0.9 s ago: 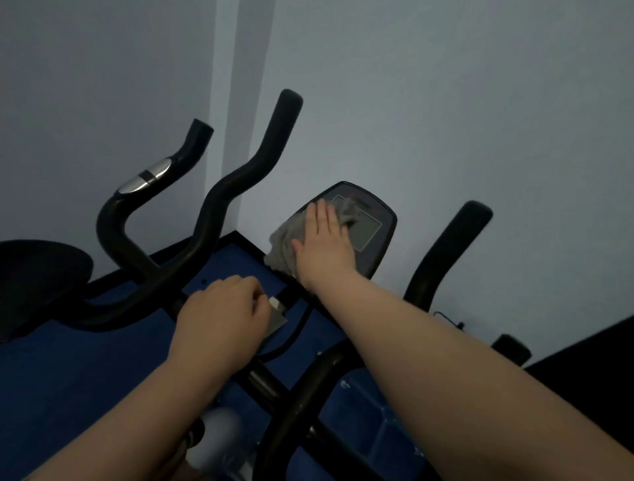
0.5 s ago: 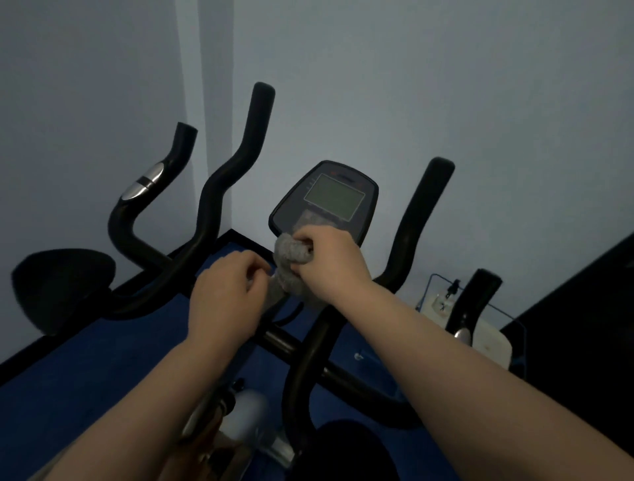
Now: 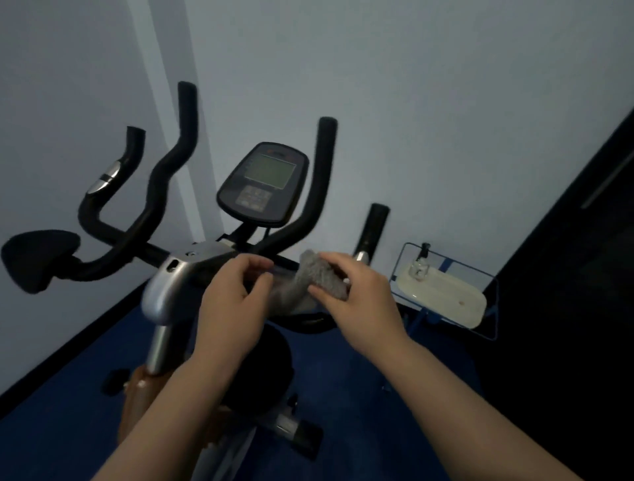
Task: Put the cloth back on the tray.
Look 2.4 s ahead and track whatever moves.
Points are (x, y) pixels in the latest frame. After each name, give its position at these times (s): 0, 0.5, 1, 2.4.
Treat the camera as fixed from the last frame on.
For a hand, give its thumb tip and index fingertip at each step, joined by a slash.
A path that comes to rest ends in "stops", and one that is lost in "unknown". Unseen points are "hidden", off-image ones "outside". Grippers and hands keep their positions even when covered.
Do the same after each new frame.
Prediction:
gray cloth: (305, 280) (524, 429) (506, 381) (446, 294)
left hand: (267, 275)/(273, 266) (484, 405)/(488, 396) (452, 352)/(452, 357) (430, 293)/(432, 297)
right hand: (308, 289)/(313, 258) (523, 423)/(524, 403) (511, 372)/(509, 367) (455, 304)/(451, 298)

